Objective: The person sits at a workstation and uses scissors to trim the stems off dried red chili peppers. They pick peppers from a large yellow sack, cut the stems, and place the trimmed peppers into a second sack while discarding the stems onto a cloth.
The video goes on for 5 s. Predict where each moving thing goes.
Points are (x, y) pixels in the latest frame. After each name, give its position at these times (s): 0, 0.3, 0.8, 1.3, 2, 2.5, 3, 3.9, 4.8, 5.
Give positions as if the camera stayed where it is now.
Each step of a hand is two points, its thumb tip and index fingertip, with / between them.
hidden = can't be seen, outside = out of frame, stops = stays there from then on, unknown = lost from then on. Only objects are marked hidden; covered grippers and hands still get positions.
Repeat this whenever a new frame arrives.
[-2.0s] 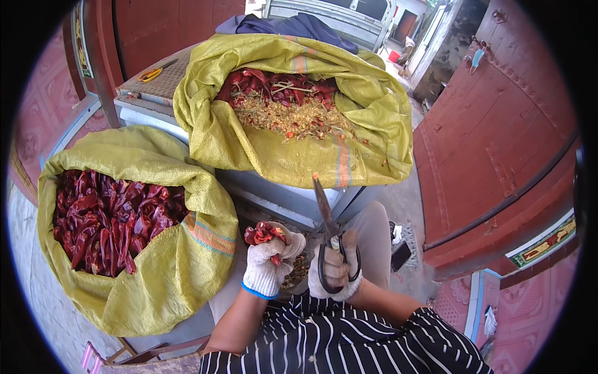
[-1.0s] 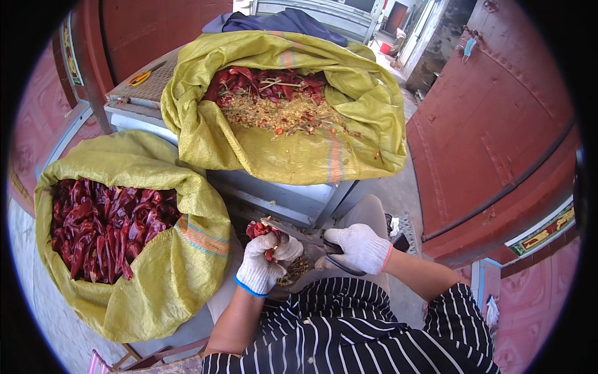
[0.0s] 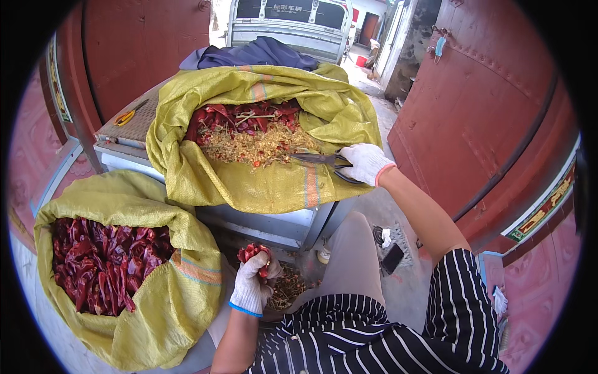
black-handled scissors: (330, 161) (324, 164) (324, 164) (324, 164) (327, 164) (345, 156) (307, 256) (301, 264) (308, 266) (327, 214)
left hand: (260, 256)/(262, 268) (261, 264)/(268, 272) (253, 263)/(261, 262) (267, 266)/(259, 248) (259, 259)/(260, 249) (257, 262)/(258, 251) (268, 265)/(264, 253) (262, 264)/(255, 253) (261, 274)/(262, 258) (268, 266)/(267, 255)
right hand: (341, 171)/(343, 158) (307, 129)/(310, 125) (280, 119)/(279, 112) (267, 246)/(256, 225) (345, 172)/(345, 163) (362, 169)/(364, 155) (323, 271)/(328, 248) (309, 279)/(314, 259) (324, 276)/(326, 263) (337, 232)/(345, 216)

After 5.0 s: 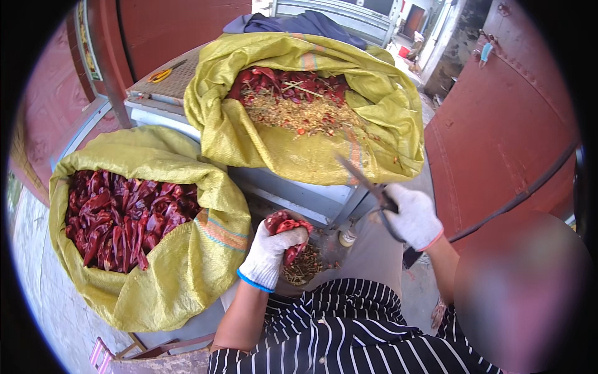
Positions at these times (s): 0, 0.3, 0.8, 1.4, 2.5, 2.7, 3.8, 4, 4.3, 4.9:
black-handled scissors: (376, 192) (384, 134) (375, 134) (375, 134) (375, 134) (375, 134) (342, 223) (336, 224) (336, 227) (353, 218)
large bunch of dried red chilies: (287, 226) (195, 182) hidden hidden hidden hidden hidden hidden hidden hidden
small bunch of dried red chilies: hidden hidden hidden hidden (301, 206) (292, 207) (300, 223) (298, 225) (299, 224) (298, 230)
left hand: (300, 236)/(300, 226) (211, 190)/(201, 181) (121, 216)/(102, 190) (121, 210)/(103, 185) (300, 212)/(304, 212) (294, 214)/(301, 213) (296, 222)/(307, 219) (296, 228)/(301, 217) (294, 237)/(305, 226) (294, 235)/(303, 241)
right hand: (374, 214)/(384, 199) (388, 143)/(400, 139) (371, 110)/(370, 109) (344, 84)/(342, 77) (312, 186)/(306, 193) (337, 176)/(332, 167) (349, 241)/(354, 212) (344, 243)/(348, 214) (342, 246)/(347, 215) (352, 239)/(365, 220)

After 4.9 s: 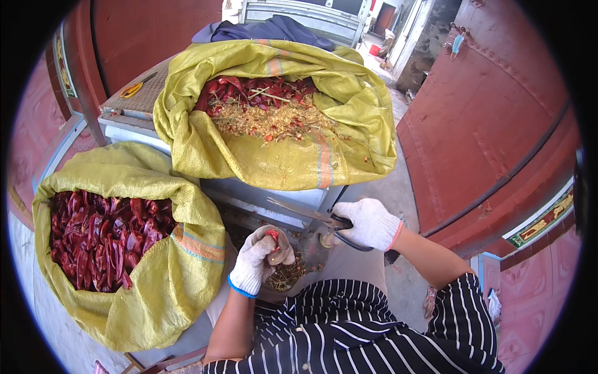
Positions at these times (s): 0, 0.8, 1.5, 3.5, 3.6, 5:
black-handled scissors: (326, 220) (339, 140) (339, 140) (310, 226) (310, 227) (352, 138)
small bunch of dried red chilies: (272, 237) (265, 239) (258, 232) (271, 231) (271, 231) (273, 243)
left hand: (269, 243)/(279, 247) (273, 249)/(273, 245) (267, 240)/(268, 234) (273, 241)/(280, 227) (273, 242)/(280, 227) (272, 246)/(278, 236)
right hand: (328, 241)/(340, 220) (306, 99)/(298, 94) (311, 91)/(308, 90) (331, 242)/(331, 213) (331, 242)/(330, 213) (358, 150)/(363, 139)

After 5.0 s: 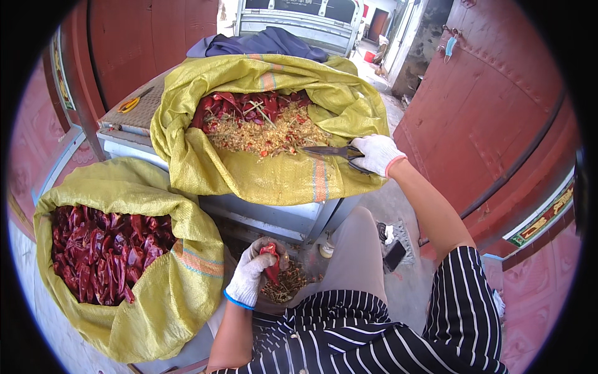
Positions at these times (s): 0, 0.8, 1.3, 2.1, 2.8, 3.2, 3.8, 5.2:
small bunch of dried red chilies: (271, 258) (255, 262) (258, 261) (248, 254) (256, 251) (259, 248) (259, 250) hidden
left hand: (269, 260)/(276, 250) (261, 261)/(265, 259) (261, 258)/(269, 259) (245, 249)/(250, 238) (271, 254)/(263, 231) (277, 253)/(266, 229) (274, 253)/(271, 246) (102, 251)/(85, 238)
right hand: (352, 162)/(357, 151) (291, 116)/(285, 112) (267, 124)/(272, 112) (285, 192)/(286, 204) (290, 240)/(291, 236) (273, 239)/(269, 234) (271, 237)/(269, 236) (291, 129)/(299, 124)

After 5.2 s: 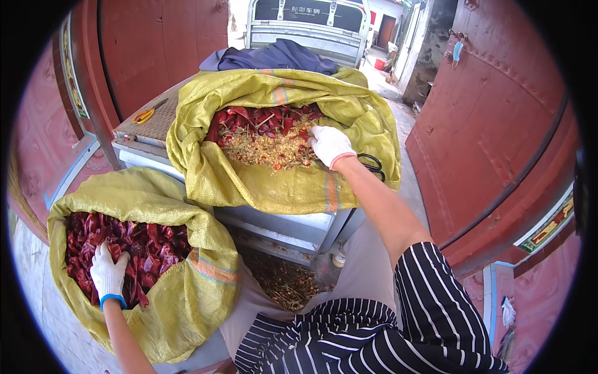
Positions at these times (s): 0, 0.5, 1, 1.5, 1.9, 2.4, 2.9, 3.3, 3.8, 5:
single dried red chili: (306, 135) (239, 157) hidden hidden hidden hidden hidden hidden hidden hidden
small bunch of dried red chilies: hidden hidden hidden (308, 137) (293, 251) (284, 257) (291, 260) (285, 256) (288, 262) (286, 261)
left hand: (119, 254)/(102, 241) (251, 278)/(230, 247) (326, 303)/(320, 274) (314, 272)/(301, 240) (304, 270)/(291, 236) (293, 266)/(289, 252) (290, 265)/(289, 257) (296, 265)/(292, 249) (294, 267)/(292, 256) (291, 261)/(291, 259)
right hand: (306, 141)/(313, 136) (257, 161)/(251, 157) (275, 131)/(280, 117) (320, 140)/(315, 134) (300, 257)/(287, 242) (288, 258)/(294, 250) (291, 239)/(288, 246) (292, 262)/(298, 254) (294, 258)/(297, 254) (283, 251)/(295, 250)

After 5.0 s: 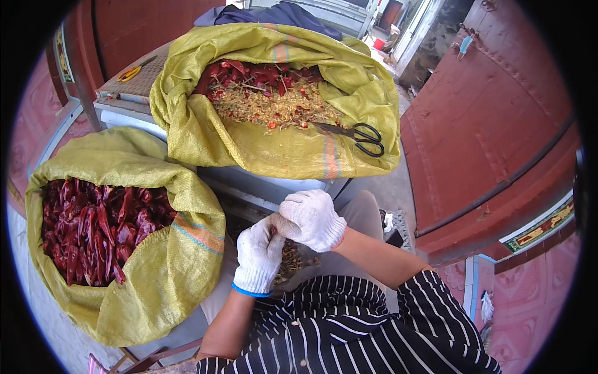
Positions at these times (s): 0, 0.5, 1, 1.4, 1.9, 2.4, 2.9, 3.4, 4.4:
small bunch of dried red chilies: (276, 231) (267, 222) (277, 236) (263, 222) (260, 222) (263, 228) (266, 228) (264, 230) (255, 224)
left hand: (280, 232)/(280, 229) (272, 228)/(275, 228) (287, 243)/(287, 236) (275, 230)/(273, 219) (269, 229)/(267, 212) (278, 233)/(274, 217) (274, 235)/(273, 221) (278, 238)/(274, 222) (273, 232)/(274, 221)
right hand: (274, 220)/(286, 219) (304, 208)/(308, 198) (266, 85)/(263, 73) (299, 103)/(303, 104) (276, 224)/(279, 219) (278, 224)/(271, 216) (294, 209)/(291, 205) (279, 92)/(273, 80) (281, 223)/(275, 209)

